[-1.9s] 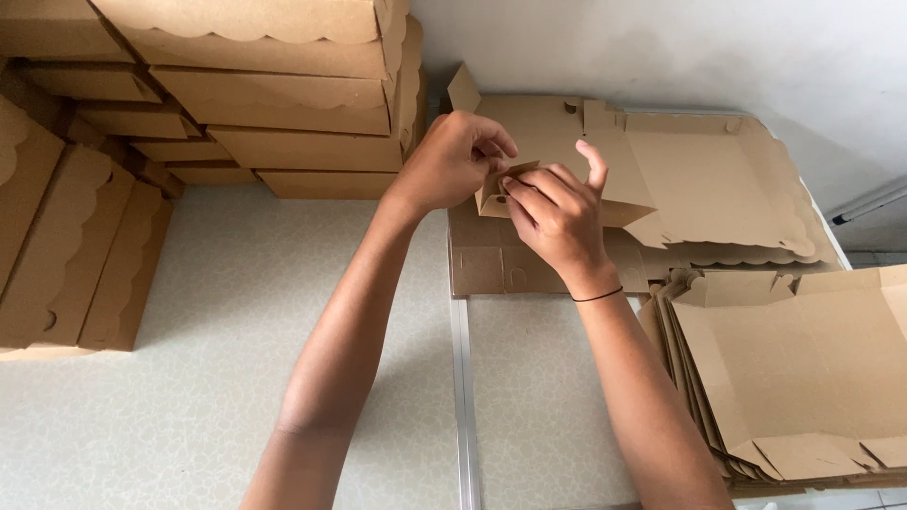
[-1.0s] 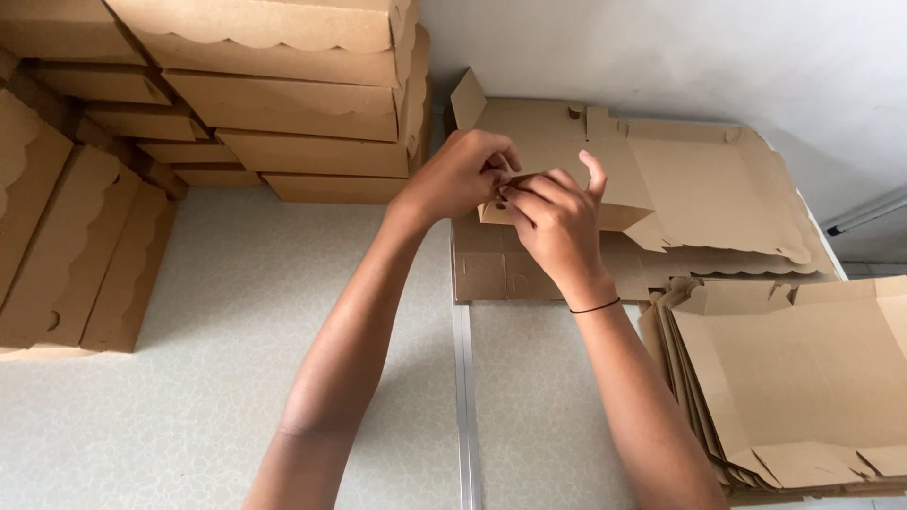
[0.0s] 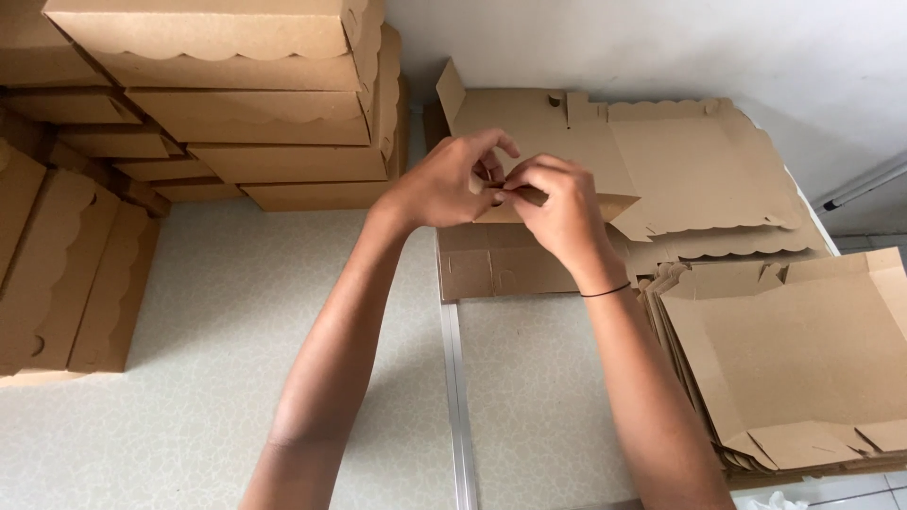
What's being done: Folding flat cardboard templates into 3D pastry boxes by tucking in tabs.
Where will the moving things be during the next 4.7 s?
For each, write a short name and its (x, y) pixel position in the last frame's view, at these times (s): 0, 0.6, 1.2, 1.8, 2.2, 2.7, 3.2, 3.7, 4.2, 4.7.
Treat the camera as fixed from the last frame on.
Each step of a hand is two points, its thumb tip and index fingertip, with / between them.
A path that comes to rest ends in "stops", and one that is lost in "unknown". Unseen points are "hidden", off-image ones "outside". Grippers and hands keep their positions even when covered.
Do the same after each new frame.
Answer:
brown cardboard pastry box template with scalloped lid: (612, 160) (619, 164) (633, 146) (780, 207) (826, 179) (691, 162) (656, 131) (659, 141) (662, 128) (659, 129)
left hand: (499, 195)/(520, 159) (515, 222)/(544, 179) (494, 147)/(451, 48) (583, 212)/(579, 200) (623, 245)/(632, 245) (700, 276)/(701, 227) (649, 136)/(655, 145) (645, 149)/(653, 147) (687, 177)/(695, 183) (686, 188)/(684, 186)
right hand: (498, 190)/(500, 192) (525, 215)/(531, 194) (771, 120)/(711, 137) outside outside (777, 183)/(802, 218) (703, 174)/(717, 168) (728, 191)/(720, 177) (724, 190)/(722, 180) (722, 194)/(716, 188)

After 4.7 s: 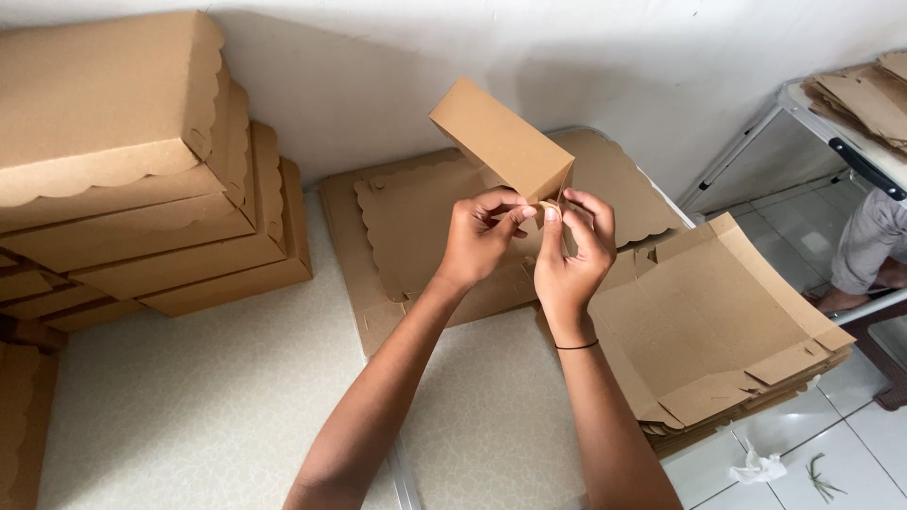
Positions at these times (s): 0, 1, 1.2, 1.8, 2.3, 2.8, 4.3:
brown cardboard pastry box template with scalloped lid: (493, 167) (485, 174) (487, 174) (480, 181) (474, 179) (473, 173) (482, 175)
left hand: (532, 208)/(532, 207) (540, 209)/(539, 215) (537, 210)/(536, 210) (528, 216)/(527, 221) (528, 215)/(533, 215) (506, 189)/(515, 182) (523, 188)/(519, 189)
right hand: (553, 208)/(545, 205) (556, 206)/(549, 204) (555, 206)/(548, 206) (537, 214)/(535, 206) (538, 216)/(537, 212) (509, 231)/(513, 197) (501, 230)/(563, 184)

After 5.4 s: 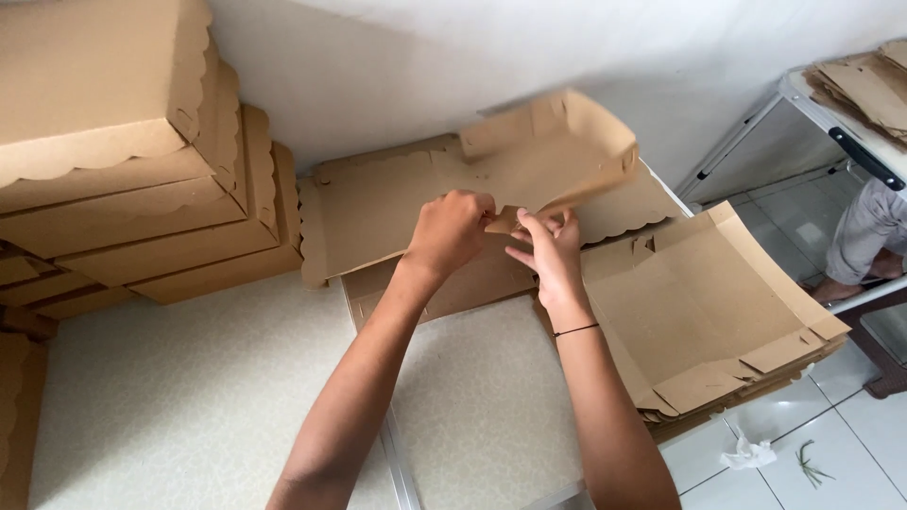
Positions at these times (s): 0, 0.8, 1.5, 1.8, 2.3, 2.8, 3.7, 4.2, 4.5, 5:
brown cardboard pastry box template with scalloped lid: (482, 181) (457, 168) (453, 171) (451, 171) (451, 171) (451, 179) (596, 194) (460, 206) (489, 191) (483, 177)
left hand: (481, 221)/(477, 232) (487, 218)/(496, 211) (495, 211)/(503, 205) (496, 211)/(503, 206) (495, 210)/(496, 209) (501, 223)/(496, 220) (451, 240)/(471, 260) (304, 131)/(328, 142) (335, 135)/(356, 141) (492, 242)/(494, 231)
right hand: (518, 211)/(566, 211) (510, 214)/(513, 210) (514, 210)/(515, 211) (511, 219)/(509, 216) (483, 246)/(492, 213) (531, 227)/(515, 211) (605, 202)/(604, 196) (557, 202)/(563, 172) (600, 208)/(605, 190) (524, 222)/(536, 220)

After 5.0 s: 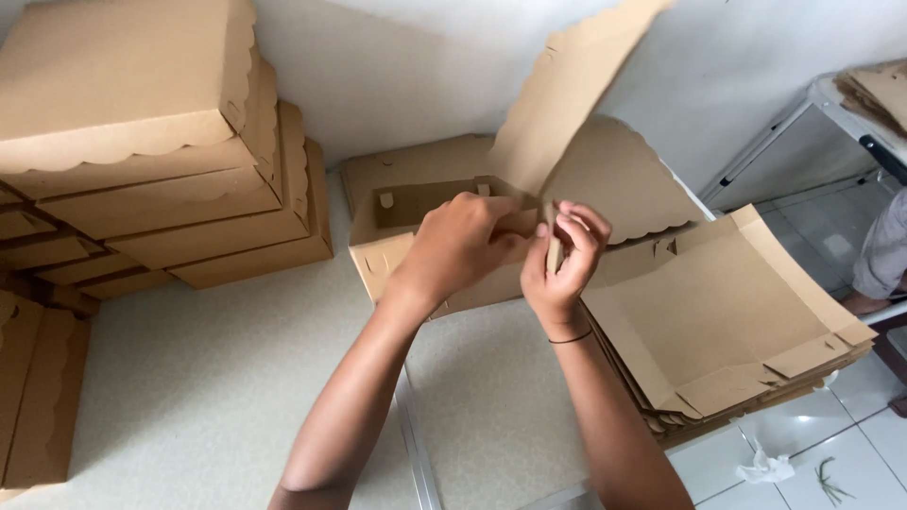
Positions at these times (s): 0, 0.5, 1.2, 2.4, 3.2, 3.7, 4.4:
brown cardboard pastry box template with scalloped lid: (507, 177) (491, 173) (492, 183) (485, 186) (506, 195) stops
left hand: (515, 240)/(517, 230) (488, 215)/(493, 218) (508, 260)/(514, 265) (496, 265)/(502, 268) (522, 260)/(521, 269) (517, 254)/(521, 260) (511, 242)/(510, 248)
right hand: (546, 222)/(558, 220) (519, 231)/(522, 222) (533, 209)/(536, 209) (515, 227)/(544, 220) (549, 236)/(558, 229) (538, 216)/(533, 227) (526, 207)/(528, 223)

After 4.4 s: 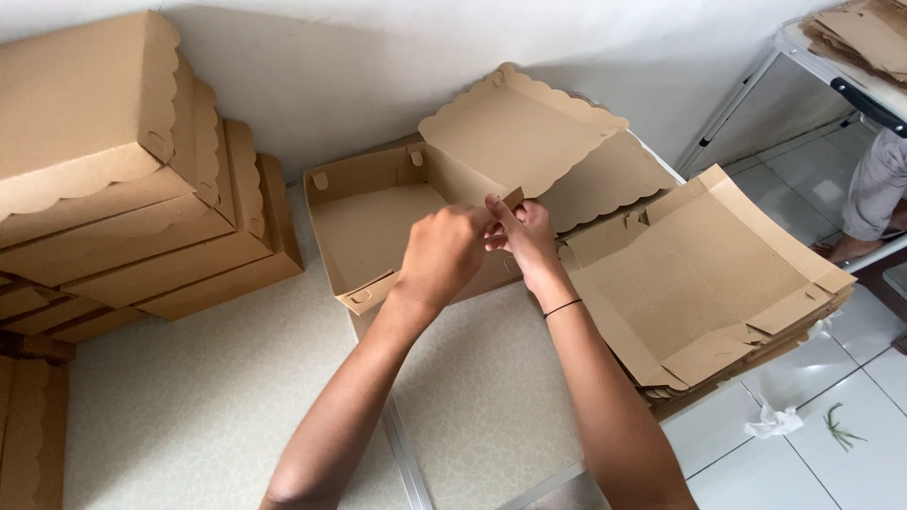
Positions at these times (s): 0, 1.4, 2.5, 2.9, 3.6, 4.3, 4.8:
brown cardboard pastry box template with scalloped lid: (465, 181) (447, 173) (421, 173) (422, 173) (429, 181) (435, 174) (427, 177)
left hand: (477, 234)/(476, 240) (478, 213)/(455, 204) (422, 210)/(436, 209) (425, 216)/(434, 215) (457, 214)/(462, 214) (480, 202)/(488, 199) (475, 206)/(494, 206)
right hand: (488, 196)/(494, 212) (478, 224)/(471, 196) (456, 242)/(449, 233) (441, 245)/(450, 235) (469, 222)/(479, 216) (495, 204)/(509, 191) (491, 212)/(503, 196)

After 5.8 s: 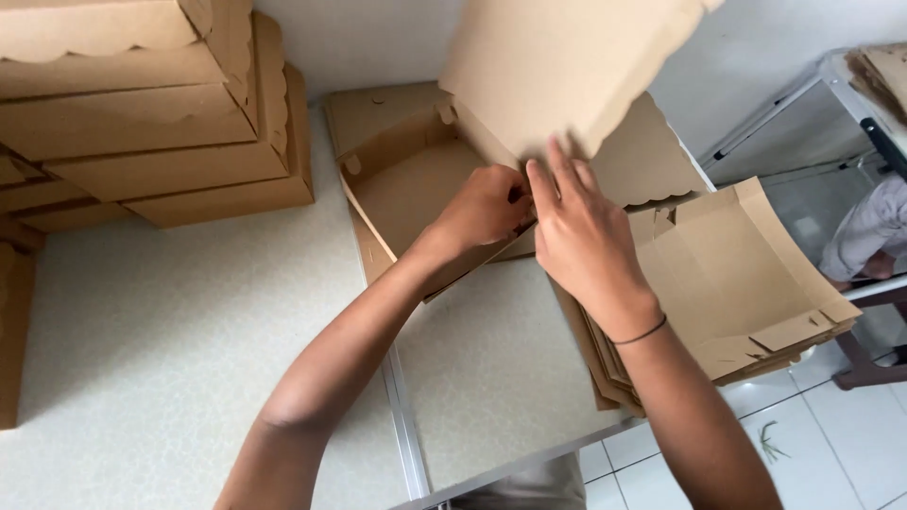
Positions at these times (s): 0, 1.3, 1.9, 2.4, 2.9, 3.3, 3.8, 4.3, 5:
brown cardboard pastry box template with scalloped lid: (493, 153) (528, 172) (520, 147) (510, 149) (510, 155) (522, 158) (526, 159) (529, 164) (527, 168)
left hand: (524, 199)/(526, 210) (512, 239)/(513, 252) (499, 234)/(505, 216) (488, 233)/(487, 225) (490, 239)/(492, 228) (485, 245)/(501, 230) (492, 247)/(510, 231) (499, 251)/(504, 252) (505, 245)/(510, 236)
right hand: (551, 219)/(535, 167) (538, 259)/(541, 247) (518, 234)/(526, 226) (512, 234)/(515, 225) (522, 204)/(516, 206) (522, 219)/(513, 227) (535, 220)/(487, 193) (539, 224)/(490, 208) (533, 257)/(539, 242)

